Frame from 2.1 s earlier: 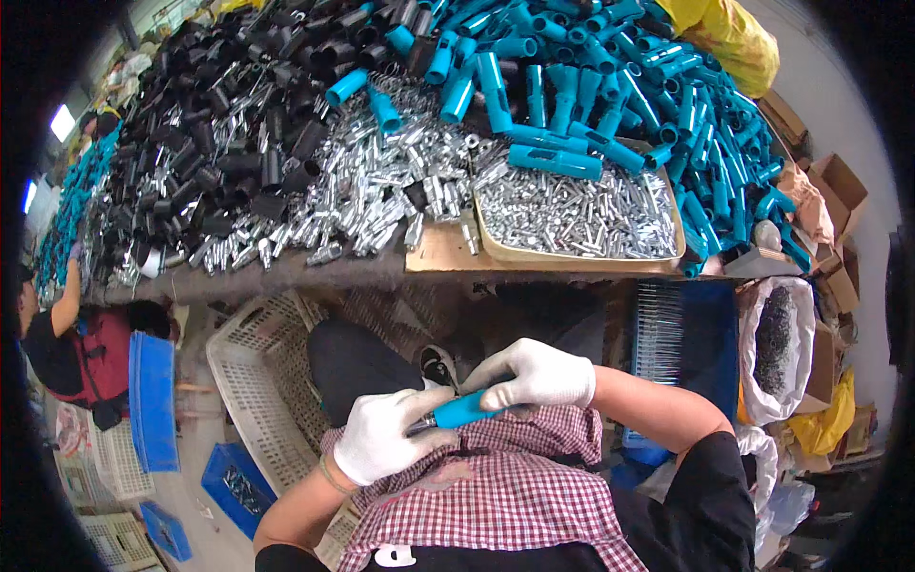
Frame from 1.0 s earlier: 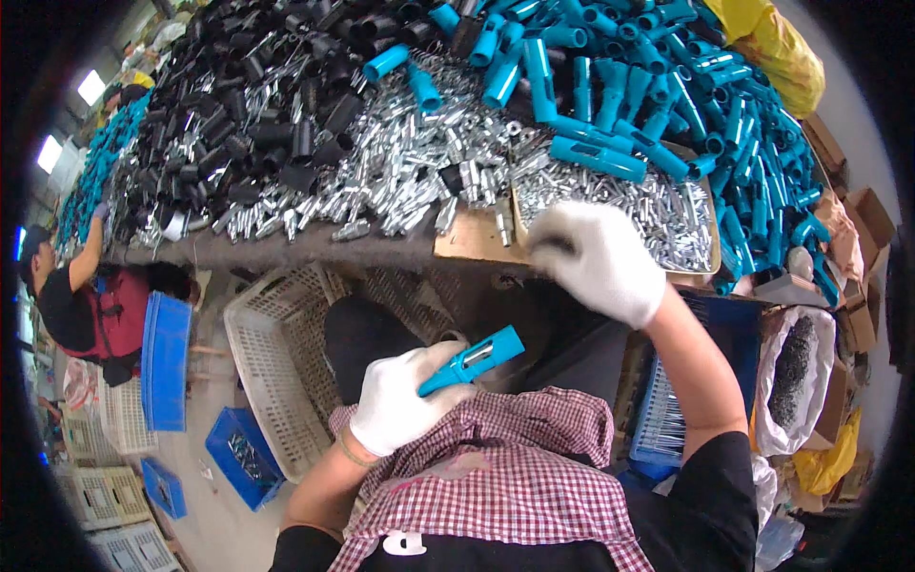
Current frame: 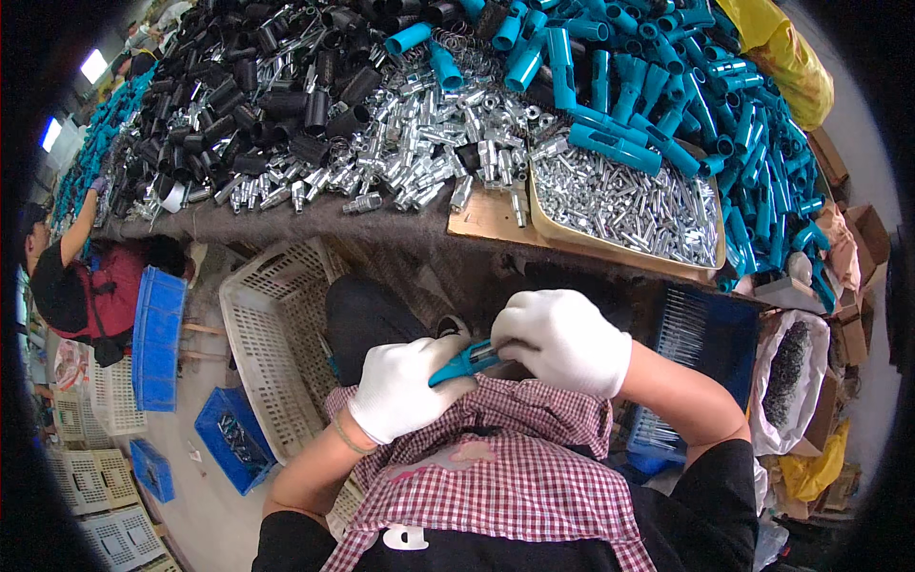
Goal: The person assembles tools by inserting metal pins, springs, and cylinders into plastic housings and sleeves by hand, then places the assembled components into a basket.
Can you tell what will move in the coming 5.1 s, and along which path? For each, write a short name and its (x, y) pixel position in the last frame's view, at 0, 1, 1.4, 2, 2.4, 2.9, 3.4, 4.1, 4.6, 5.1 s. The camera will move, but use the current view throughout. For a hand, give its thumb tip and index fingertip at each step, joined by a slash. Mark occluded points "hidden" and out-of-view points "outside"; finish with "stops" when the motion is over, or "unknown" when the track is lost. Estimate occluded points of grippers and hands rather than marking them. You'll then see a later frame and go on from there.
teal slotted plastic housing with metal insert: (469, 362) (485, 382) (484, 380) (443, 399) (339, 441) (406, 395) (519, 359) (495, 364) (473, 377) (503, 381)
small metal pin: hidden hidden hidden hidden hidden hidden hidden (509, 352) (531, 342) (550, 333)
left hand: (468, 385)/(462, 351) (480, 409)/(476, 369) (477, 408)/(473, 367) (440, 431)/(429, 389) (355, 478)/(312, 433) (407, 433)/(389, 384) (507, 391)/(504, 349) (492, 390)/(486, 348) (485, 391)/(485, 348) (490, 407)/(489, 367)
right hand: (512, 349)/(514, 343) (496, 377)/(483, 371) (495, 373)/(487, 368) (420, 377)/(410, 380) (268, 453)/(248, 428) (572, 309)/(558, 298) (637, 204)/(633, 198) (541, 361)/(533, 346) (506, 377)/(513, 363) (533, 361)/(527, 352)

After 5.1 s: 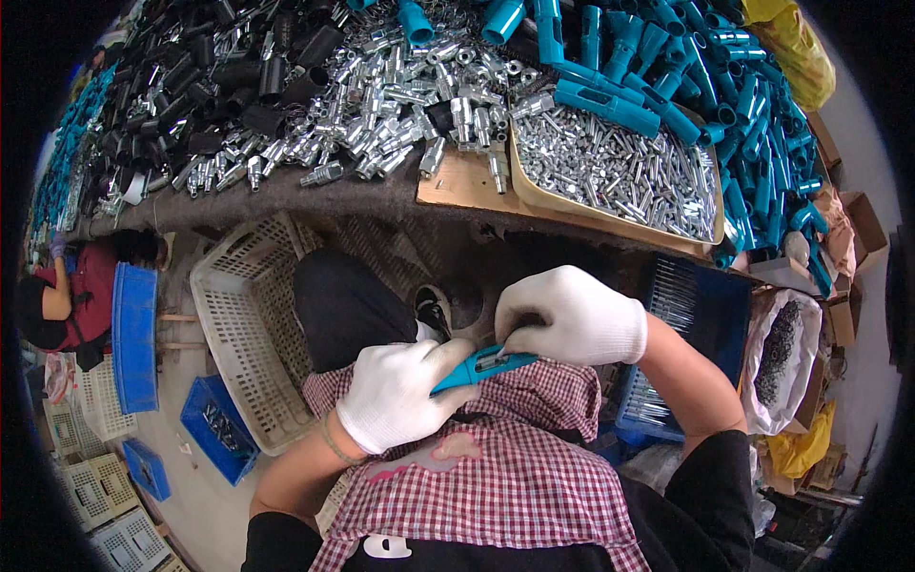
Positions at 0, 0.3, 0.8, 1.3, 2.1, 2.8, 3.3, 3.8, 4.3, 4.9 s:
teal slotted plastic housing with metal insert: (483, 366) (481, 366) (474, 361) (482, 369) (488, 371) (493, 375) (496, 373) (503, 363) (494, 360) (422, 331)
small metal pin: (536, 313) (548, 307) (530, 342) hidden hidden hidden hidden hidden hidden (511, 322)
left hand: (471, 394)/(468, 351) (469, 399)/(464, 352) (463, 393)/(458, 347) (470, 404)/(468, 351) (479, 410)/(478, 347) (480, 428)/(473, 361) (466, 430)/(475, 389) (493, 408)/(499, 351) (479, 394)/(479, 347) (418, 360)/(408, 320)
right hand: (516, 344)/(509, 334) (557, 309)/(553, 303) (542, 342)/(534, 318) (537, 335)/(521, 332) (484, 362)/(463, 360) (481, 334)/(487, 377) (486, 341)/(476, 366) (493, 346)/(477, 349) (508, 349)/(482, 354) (519, 330)/(509, 311)

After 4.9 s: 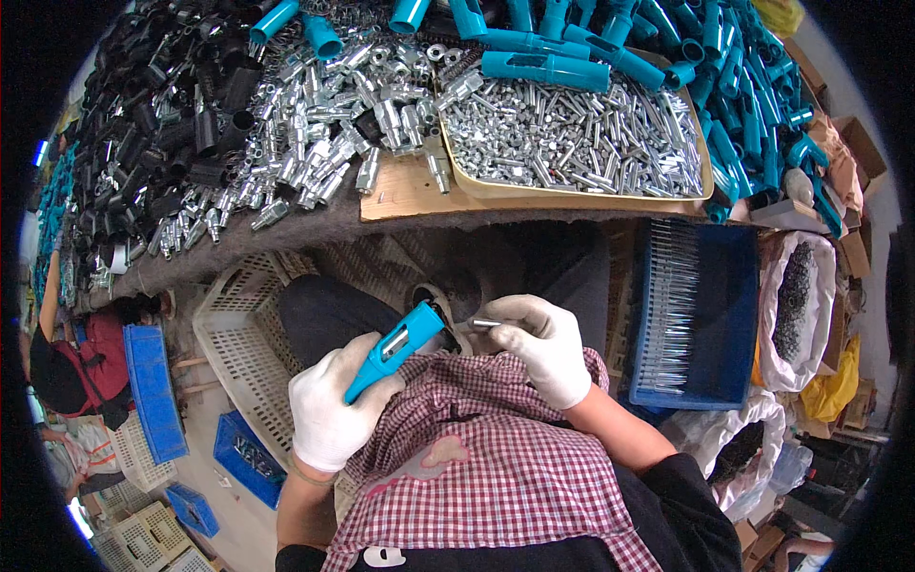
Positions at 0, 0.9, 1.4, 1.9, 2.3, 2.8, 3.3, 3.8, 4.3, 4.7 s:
teal slotted plastic housing with metal insert: (393, 350) (382, 403) (380, 381) (448, 354) (458, 343) (446, 341) (424, 358) (436, 368) (392, 366) (434, 352)
small metal pin: hidden hidden hidden hidden hidden hidden (410, 153) (294, 339) hidden hidden
left hand: (396, 379)/(376, 342) (395, 409)/(370, 375) (386, 410)/(368, 374) (445, 387)/(428, 345) (456, 375)/(437, 329) (446, 376)/(423, 330) (427, 389)/(402, 349) (432, 399)/(414, 365) (399, 395)/(379, 361) (433, 384)/(413, 347)
right hand: (494, 331)/(485, 311) (206, 472)/(197, 458) (413, 275)/(397, 259) (573, 121)/(558, 111) (549, 98)/(542, 89) (545, 121)/(537, 110) (435, 153)/(410, 144) (297, 340)/(301, 332) (207, 337)/(195, 322) (594, 97)/(585, 87)

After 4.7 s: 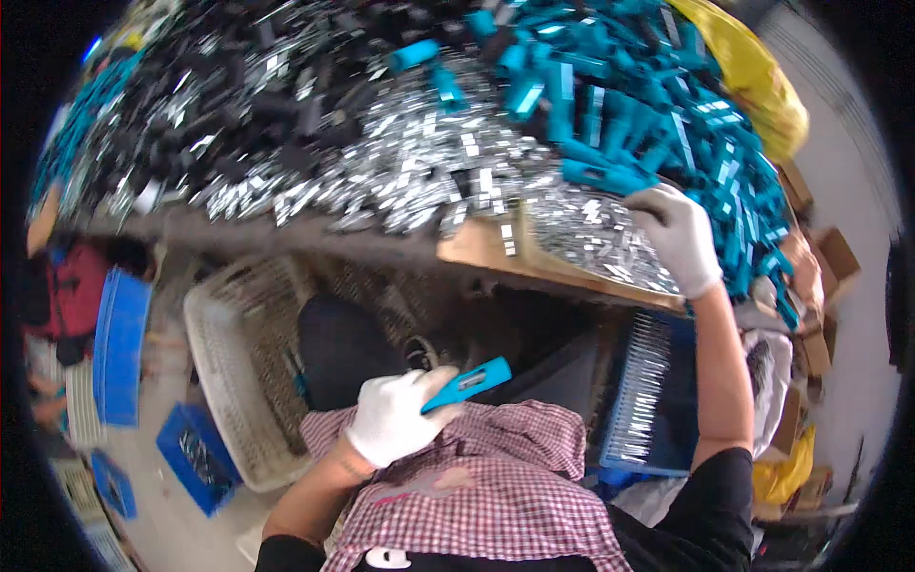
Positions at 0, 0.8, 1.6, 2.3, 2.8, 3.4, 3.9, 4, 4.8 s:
teal slotted plastic housing with metal insert: (467, 385) (489, 375) (462, 406) (496, 377) (507, 367) (499, 356) (495, 354) (494, 355) (465, 382)
left hand: (459, 413)/(451, 376) (476, 405)/(473, 366) (473, 409)/(472, 369) (475, 404)/(490, 365) (498, 396)/(498, 355) (492, 386)/(487, 341) (485, 384)/(484, 341) (483, 384)/(482, 340) (462, 403)/(474, 325)
right hand: (638, 214)/(633, 205) (586, 262)/(582, 250) (492, 394)/(497, 383) (489, 391)/(501, 372) (555, 228)/(566, 220) (555, 231)/(564, 217) (587, 229)/(593, 222) (589, 232)/(594, 223) (477, 388)/(482, 368)

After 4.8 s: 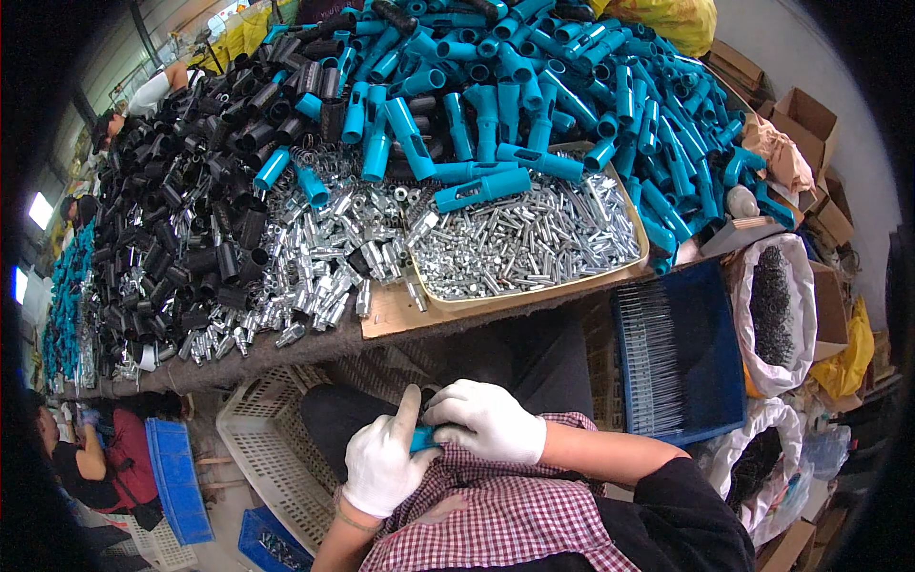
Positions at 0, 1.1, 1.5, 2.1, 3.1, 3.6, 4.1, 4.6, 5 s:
teal slotted plastic housing with metal insert: (425, 438) (442, 413) (429, 400) (415, 382) (337, 408) (318, 421) (374, 414) (425, 426) (473, 449)
black grip sleeve: hidden hidden hidden hidden hidden hidden (421, 356) (469, 381) (479, 418)
left hand: (436, 453)/(411, 387) (438, 442)/(420, 410) (432, 425)/(417, 393) (414, 413)/(412, 379) (317, 433)/(353, 405) (301, 450)/(342, 418) (357, 434)/(386, 413) (421, 438)/(429, 422) (460, 428)/(461, 412)
right hand: (437, 439)/(435, 421) (453, 265)/(468, 256) (487, 237)/(482, 230) (420, 403)/(423, 394) (318, 222)/(316, 219) (267, 219)/(260, 219) (424, 370)/(417, 333) (467, 381)/(451, 330) (486, 429)/(470, 401)

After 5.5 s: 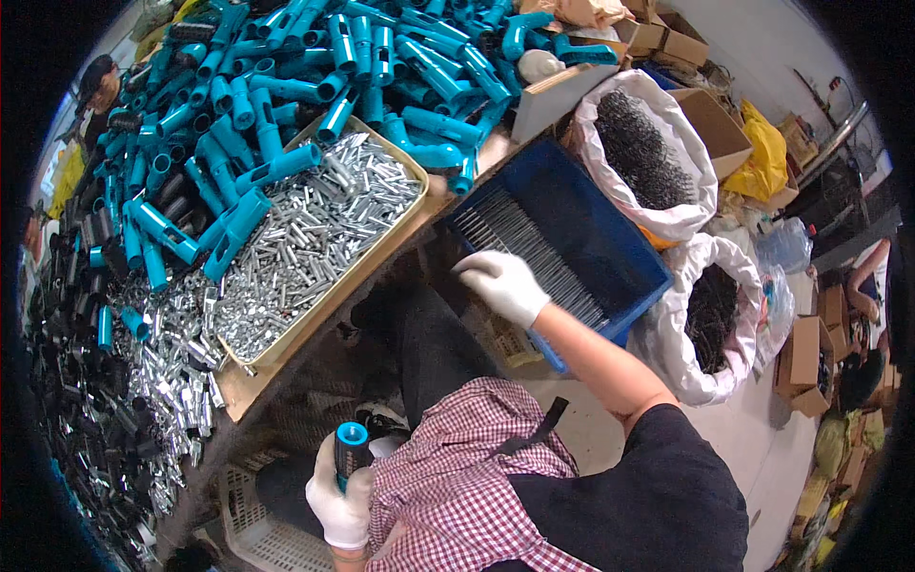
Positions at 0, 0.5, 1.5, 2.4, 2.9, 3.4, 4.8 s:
teal slotted plastic housing with metal insert: (350, 458) (349, 463) (348, 461) (366, 460) (365, 455) (364, 459) (332, 445)
black grip sleeve: (353, 456) (353, 462) (352, 460) (367, 451) (367, 447) (366, 451) (332, 438)
left hand: (369, 465)/(337, 436) (360, 469)/(329, 443) (370, 473)/(333, 437) (392, 470)/(355, 436) (389, 463)/(348, 433) (394, 463)/(355, 430) (355, 450)/(315, 425)
right hand: (468, 282)/(459, 272) (528, 246)/(524, 240) (671, 317)/(679, 311) (672, 309)/(685, 302) (672, 315)/(680, 309) (681, 318)/(687, 311) (244, 92)/(245, 83)

